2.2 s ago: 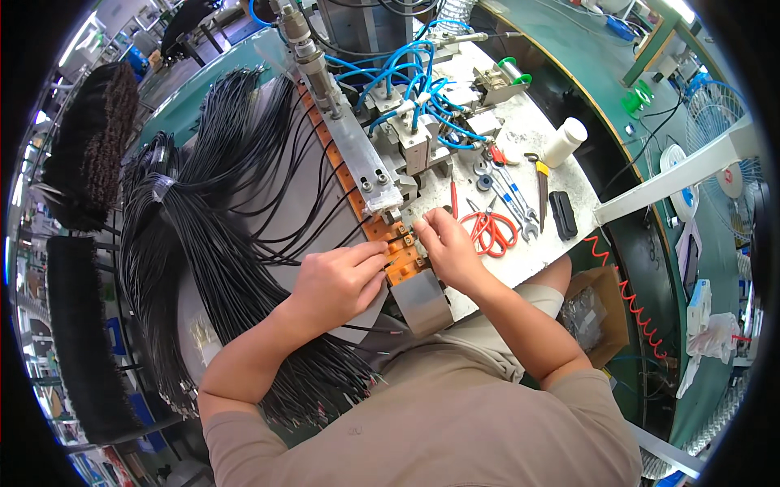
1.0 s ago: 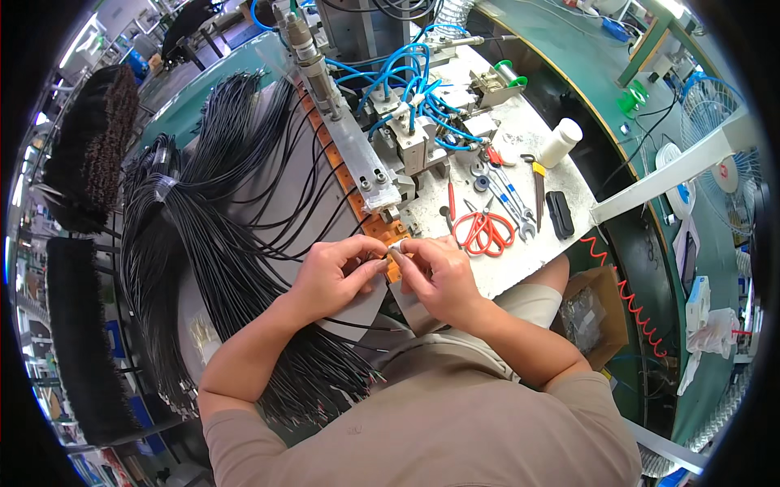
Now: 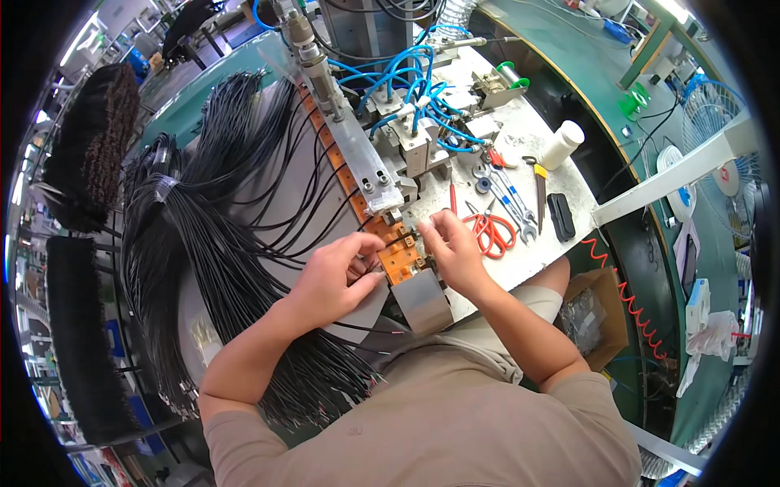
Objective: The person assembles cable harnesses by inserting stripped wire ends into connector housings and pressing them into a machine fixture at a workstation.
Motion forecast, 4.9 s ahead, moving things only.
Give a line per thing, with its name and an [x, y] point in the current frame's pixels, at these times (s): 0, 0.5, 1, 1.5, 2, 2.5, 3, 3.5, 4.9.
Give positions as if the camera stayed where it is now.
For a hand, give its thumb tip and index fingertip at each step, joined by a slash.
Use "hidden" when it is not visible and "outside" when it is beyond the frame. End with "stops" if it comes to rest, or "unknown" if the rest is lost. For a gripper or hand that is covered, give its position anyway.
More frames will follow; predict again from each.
black cable: [380, 247] [384, 247] [336, 217] stops
black cable: hidden hidden [372, 258] [367, 255] [371, 259] [386, 243] [385, 245] [357, 228] [357, 228]
right hand: [417, 226]/[424, 232] [414, 222]/[418, 232] [403, 271]/[410, 262] [397, 264]/[400, 255] [394, 263]/[401, 254] [415, 225]/[420, 233] [414, 223]/[419, 231] [413, 259]/[421, 255] [396, 264]/[398, 254]

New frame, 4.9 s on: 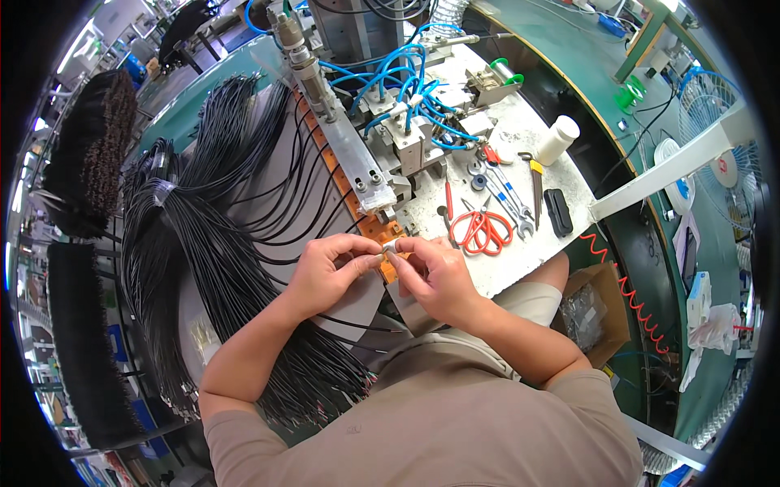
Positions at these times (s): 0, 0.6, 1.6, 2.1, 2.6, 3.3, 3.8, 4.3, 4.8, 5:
black cable: [366, 254] [368, 259] [379, 244] [379, 244] [380, 243] [344, 229] stops
black cable: [353, 325] [353, 325] [353, 325] [353, 325] [353, 325] [353, 325] [364, 256] [362, 258] stops
left hand: [376, 262]/[378, 252] [375, 264]/[380, 258] [358, 259]/[357, 255] [358, 258]/[357, 254] [355, 259]/[356, 258] [371, 288]/[374, 280] [379, 266]/[384, 255] [376, 264]/[377, 252] [376, 268]/[378, 257] [377, 272]/[381, 263]
right hand: [392, 262]/[394, 252] [392, 258]/[398, 250] [409, 222]/[414, 231] [410, 223]/[418, 230] [411, 224]/[418, 231] [420, 217]/[425, 226] [406, 267]/[411, 257] [395, 266]/[395, 253] [391, 263]/[391, 256] [391, 265]/[391, 258]

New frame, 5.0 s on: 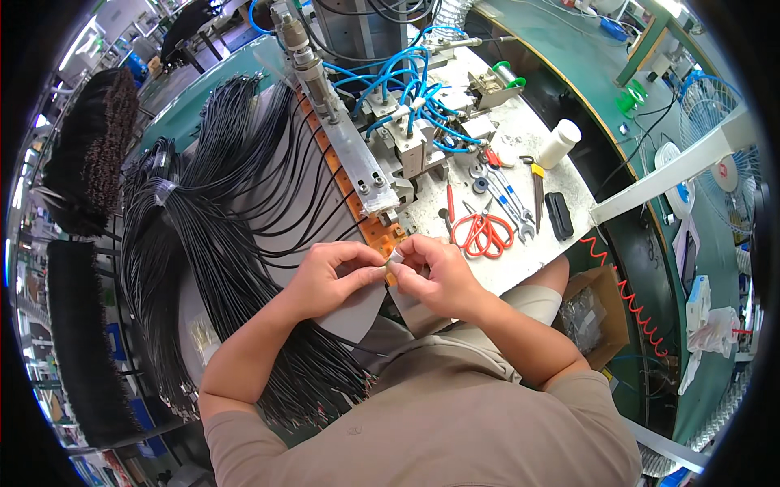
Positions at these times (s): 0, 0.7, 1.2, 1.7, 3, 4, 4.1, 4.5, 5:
black cable: [368, 264] [382, 245] [382, 245] [352, 224] [352, 224] hidden hidden hidden hidden
small bunch of black cables: hidden hidden hidden hidden [346, 309] [348, 254] stops
left hand: [379, 274]/[382, 265] [366, 255]/[365, 249] [360, 257]/[361, 252] [363, 260]/[366, 249] [361, 314]/[375, 295] [378, 261]/[374, 252] [377, 262]/[373, 254] [374, 259]/[374, 251] [374, 256]/[371, 246]
right hand: [392, 267]/[393, 261] [412, 229]/[420, 232] [410, 225]/[415, 233] [418, 223]/[422, 230] [436, 238]/[440, 240] [398, 261]/[397, 249] [398, 262]/[396, 249] [397, 257]/[393, 246] [393, 255]/[392, 246]

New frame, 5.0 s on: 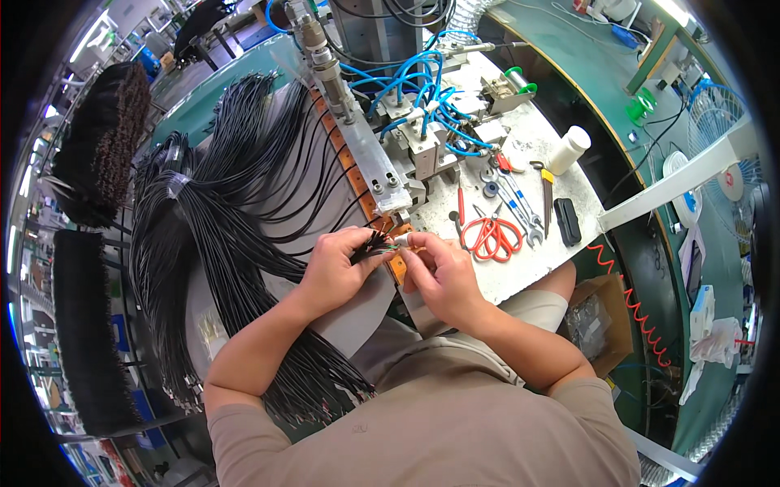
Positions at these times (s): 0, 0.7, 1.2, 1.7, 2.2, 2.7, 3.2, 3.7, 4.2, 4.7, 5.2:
small bunch of black cables: [360, 251] [360, 257] [367, 261] [387, 279] [353, 244] [359, 252] [354, 248] [354, 249] [360, 254] [373, 275] [375, 274]
black cable: hidden [392, 251] [402, 243] [399, 245] [368, 223] hidden hidden hidden hidden hidden hidden
left hand: [385, 255]/[382, 245] [377, 256]/[380, 238] [382, 279]/[384, 259] [381, 285]/[389, 265] [378, 252]/[380, 245] [384, 260]/[381, 254] [384, 261]/[383, 255] [383, 261]/[381, 254] [384, 265]/[387, 256] [385, 281]/[387, 263] [383, 280]/[390, 261]
right hand: [404, 255]/[402, 246] [413, 238]/[422, 235] [423, 230]/[428, 237] [424, 228]/[429, 236] [407, 277]/[414, 274] [402, 257]/[403, 249] [398, 257]/[397, 254] [400, 255]/[400, 247] [402, 265]/[405, 258] [423, 228]/[430, 236] [422, 226]/[427, 236]

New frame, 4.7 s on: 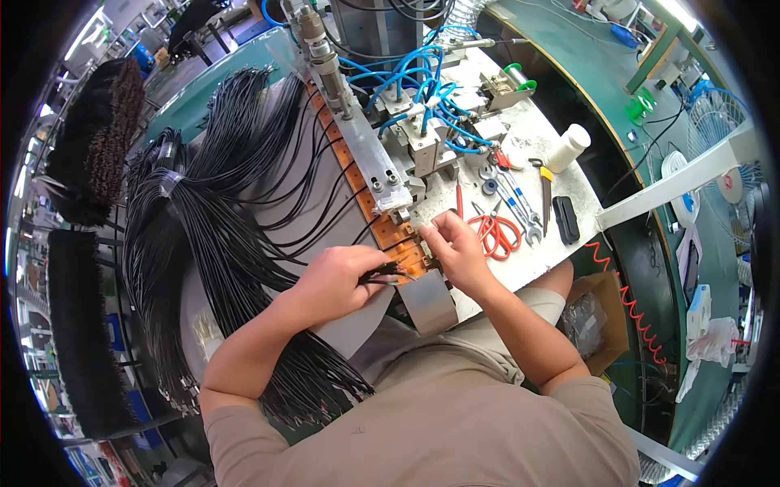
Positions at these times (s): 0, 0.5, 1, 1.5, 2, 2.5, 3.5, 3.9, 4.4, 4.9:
small bunch of black cables: [370, 274] [373, 273] [373, 274] [360, 257] [357, 253] [356, 252] [358, 253] [374, 282] [370, 273] [360, 257]
black cable: [395, 245] [399, 242] [398, 241] [384, 235] [366, 227] [366, 227] [366, 227] [366, 227] [366, 227] hidden
black cable: hidden hidden hidden hidden hidden hidden hidden [390, 245] [397, 241] [368, 227]
left hand: [384, 281]/[385, 263] [382, 279]/[388, 260] [379, 280]/[386, 261] [384, 262]/[383, 250] [381, 258]/[381, 249] [380, 260]/[379, 249] [381, 259]/[383, 249] [381, 294]/[389, 277] [382, 277]/[389, 254] [384, 264]/[381, 255]
right hand: [421, 226]/[428, 235] [420, 224]/[425, 234] [421, 223]/[426, 234] [435, 232]/[437, 236] [404, 260]/[405, 252] [399, 258]/[398, 250] [401, 241]/[403, 247] [424, 225]/[428, 235] [425, 223]/[430, 233] [405, 261]/[407, 253]

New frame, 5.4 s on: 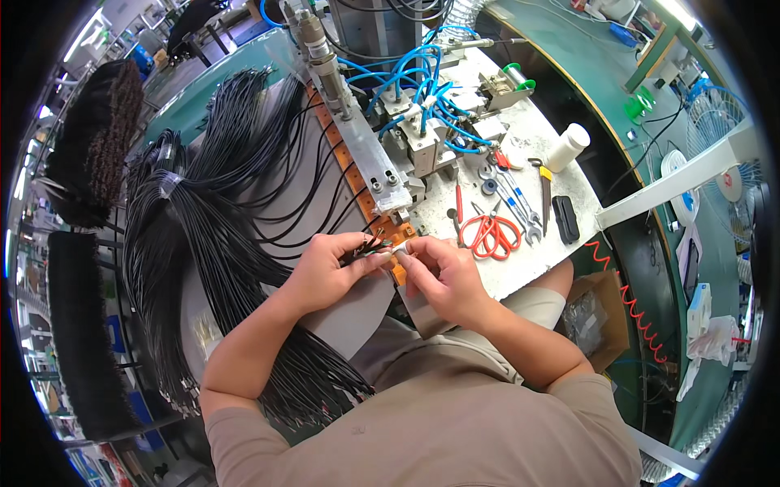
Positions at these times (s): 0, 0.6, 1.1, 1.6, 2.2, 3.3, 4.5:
small bunch of black cables: [356, 253] [354, 257] [367, 272] [358, 254] [359, 257] [357, 255] [370, 263]
black cable: hidden hidden [397, 243] [384, 235] [368, 226] stops
black cable: hidden hidden hidden hidden hidden [383, 259] [394, 245]
right hand: [400, 261]/[400, 255] [396, 256]/[403, 250] [420, 223]/[427, 233] [430, 226]/[436, 228] [400, 263]/[397, 258] [408, 247]/[415, 245] [419, 225]/[427, 233]

